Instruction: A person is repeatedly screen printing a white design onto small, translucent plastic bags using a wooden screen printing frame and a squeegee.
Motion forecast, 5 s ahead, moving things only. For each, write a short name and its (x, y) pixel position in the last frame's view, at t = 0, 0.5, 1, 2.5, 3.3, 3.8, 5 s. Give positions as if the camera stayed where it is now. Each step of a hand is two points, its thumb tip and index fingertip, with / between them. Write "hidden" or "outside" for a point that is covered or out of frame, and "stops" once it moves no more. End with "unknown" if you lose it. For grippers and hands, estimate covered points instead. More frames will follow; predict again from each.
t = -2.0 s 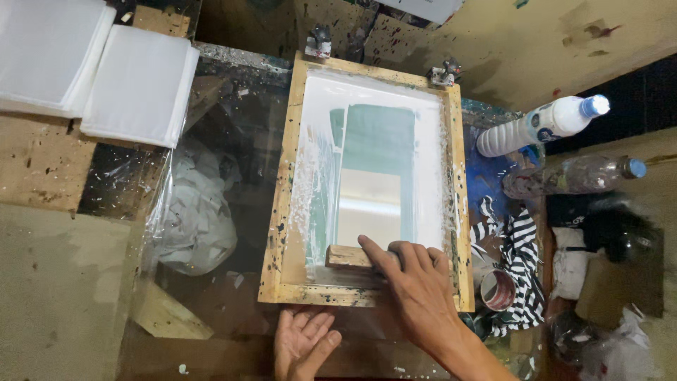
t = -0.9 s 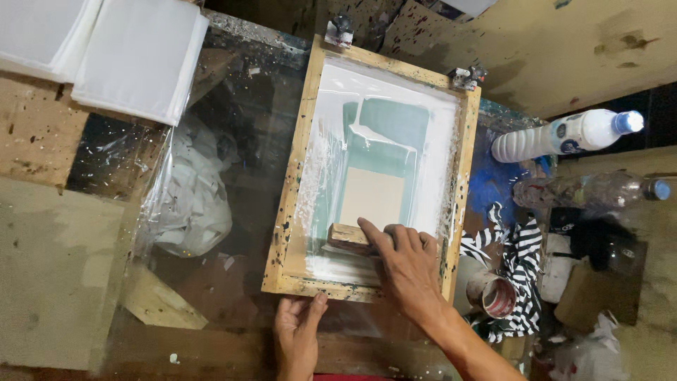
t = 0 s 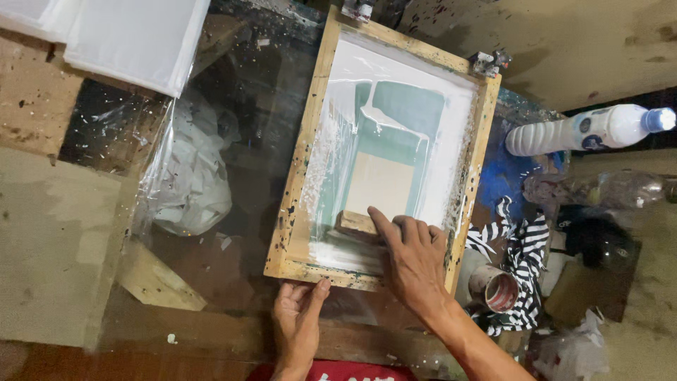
wooden-handled squeegee: (379, 231) (400, 123) (384, 222) (381, 229) (395, 131) (488, 210) outside
wooden screen printing frame: (387, 156) (388, 158) (387, 154) (385, 155) (389, 156) (407, 151) (624, 93)
left hand: (325, 290)/(318, 280) (328, 289)/(319, 280) (327, 288)/(318, 283) (327, 288)/(320, 290) (330, 292)/(320, 291) (346, 324)/(312, 294) (376, 142)/(372, 126)
right hand: (396, 261)/(376, 216) (402, 153)/(399, 106) (398, 250)/(382, 209) (388, 257)/(379, 215) (395, 159)/(394, 115) (467, 233)/(514, 179) outside

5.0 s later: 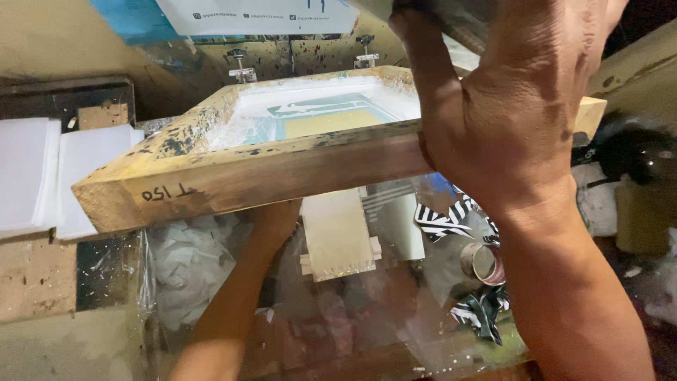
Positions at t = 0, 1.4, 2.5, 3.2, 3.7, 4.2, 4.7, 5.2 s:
wooden-handled squeegee: (465, 23) (443, 79) (434, 104) (360, 203) (318, 141) (346, 267) (340, 241) (323, 175)
wooden screen printing frame: (333, 129) (340, 171) (335, 184) (348, 194) (340, 197) (336, 197) stops
small translucent plastic bag: (336, 231) (162, 335) hidden hidden hidden hidden hidden hidden
left hand: (308, 189)/(302, 177) (196, 325)/(168, 313) (338, 291)/(316, 256) (301, 343)/(313, 335) (342, 367)/(317, 334) (336, 365)/(312, 353) (334, 362)/(313, 343) (325, 339)/(315, 326)
right hand: (402, 18)/outside (410, 114)/(489, 25) (406, 155)/(481, 60) (364, 227)/(354, 186) (336, 162)/(304, 131) (369, 281)/(334, 250) (356, 253)/(325, 228) (334, 198)/(313, 163)

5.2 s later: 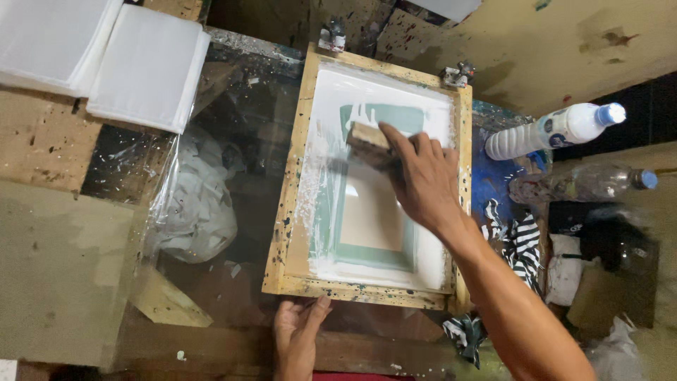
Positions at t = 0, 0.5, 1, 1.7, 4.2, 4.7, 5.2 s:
wooden-handled squeegee: (389, 148) (367, 237) (378, 139) (368, 215) hidden hidden hidden
small translucent plastic bag: (441, 241) (441, 241) (441, 241) (441, 241) (441, 241) (412, 207) (335, 224)
left hand: (324, 307)/(314, 292) (320, 300)/(317, 294) (321, 300)/(317, 290) (322, 298)/(317, 289) (348, 162)/(344, 162) (353, 171)/(353, 168) (264, 193)/(263, 186)
right hand: (390, 175)/(386, 133) (387, 257)/(362, 221) (381, 170)/(373, 128) (370, 240)/(362, 203) unknown

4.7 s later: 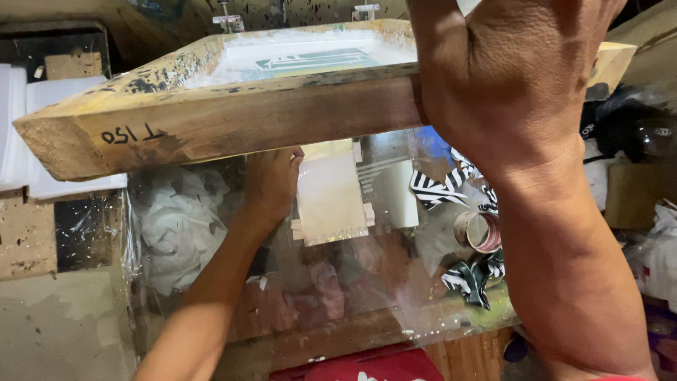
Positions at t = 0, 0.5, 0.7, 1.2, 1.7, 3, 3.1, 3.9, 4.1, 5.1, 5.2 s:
wooden-handled squeegee: hidden hidden (430, 37) (367, 215) (346, 241) (319, 151) (333, 196) (347, 209) (338, 229) (314, 150) (325, 192)
wooden screen printing frame: hidden hidden (321, 131) (324, 158) (328, 162) (325, 160) (325, 159) (324, 159) stops
small translucent plastic bag: (330, 193) (261, 230) (164, 274) (124, 308) (124, 308) hidden hidden hidden hidden hidden hidden
left hand: (300, 165)/(300, 163) (204, 222)/(201, 216) (80, 279)/(71, 274) (316, 343)/(297, 311) (322, 328)/(305, 314) (319, 321)/(303, 299) (320, 321)/(305, 302) (310, 306)/(302, 318) (309, 298)/(305, 296) stops

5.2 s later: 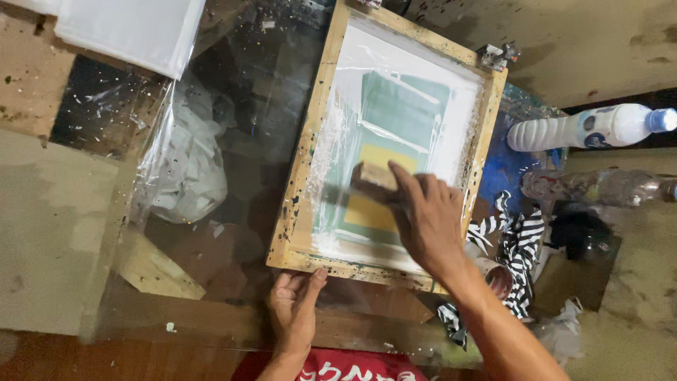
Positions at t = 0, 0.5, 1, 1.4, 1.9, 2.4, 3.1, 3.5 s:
wooden-handled squeegee: (395, 187) (384, 199) (406, 113) (508, 207) outside outside outside outside
wooden screen printing frame: (391, 148) (392, 148) (394, 149) (431, 141) (668, 105) outside outside outside
small translucent plastic bag: hidden hidden hidden hidden (395, 187) (383, 194) (394, 199) (399, 201)
left hand: (321, 279)/(316, 275) (323, 280)/(317, 271) (323, 280)/(312, 280) (347, 312)/(321, 294) (373, 146)/(368, 139) (372, 139)/(369, 130) (390, 152)/(386, 147) (367, 177)/(368, 173)
right hand: (395, 211)/(395, 169) (389, 223)/(383, 184) (406, 144)/(405, 96) (485, 233)/(525, 175) outside outside outside outside

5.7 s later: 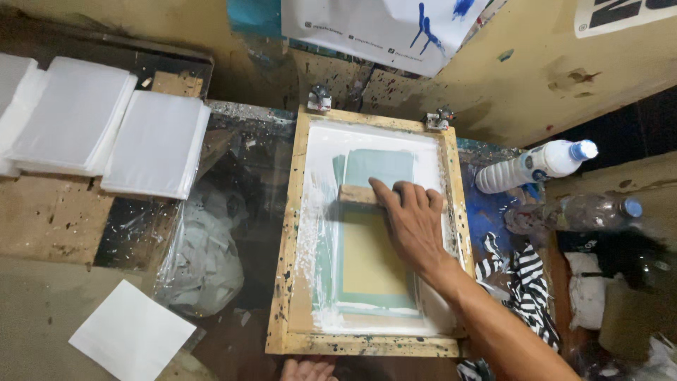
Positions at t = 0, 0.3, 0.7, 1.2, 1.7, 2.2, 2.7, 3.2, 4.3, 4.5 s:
wooden-handled squeegee: (381, 198) (381, 297) (379, 294) (373, 164) (367, 287) (365, 239) (370, 246) (367, 256) (531, 158) (579, 126)
wooden screen printing frame: (374, 224) (375, 220) (374, 220) (371, 221) (369, 220) (367, 213) (367, 221) (366, 217) (411, 191) (418, 154)
left hand: (296, 363)/(309, 355) outside/(315, 357) outside/(310, 373) (330, 373)/(292, 363) (325, 357)/(316, 343) (324, 355)/(318, 346) (325, 353)/(318, 342) (326, 353)/(319, 345) (343, 251)/(341, 232) (335, 209)/(334, 200)
right hand: (391, 214)/(375, 186) (396, 309)/(377, 279) (394, 319)/(374, 280) (381, 186)/(371, 150) (388, 311)/(362, 272) (370, 261)/(363, 230) (370, 270)/(368, 234) (366, 276)/(364, 246) (539, 181)/(554, 146) (559, 118)/(591, 105)

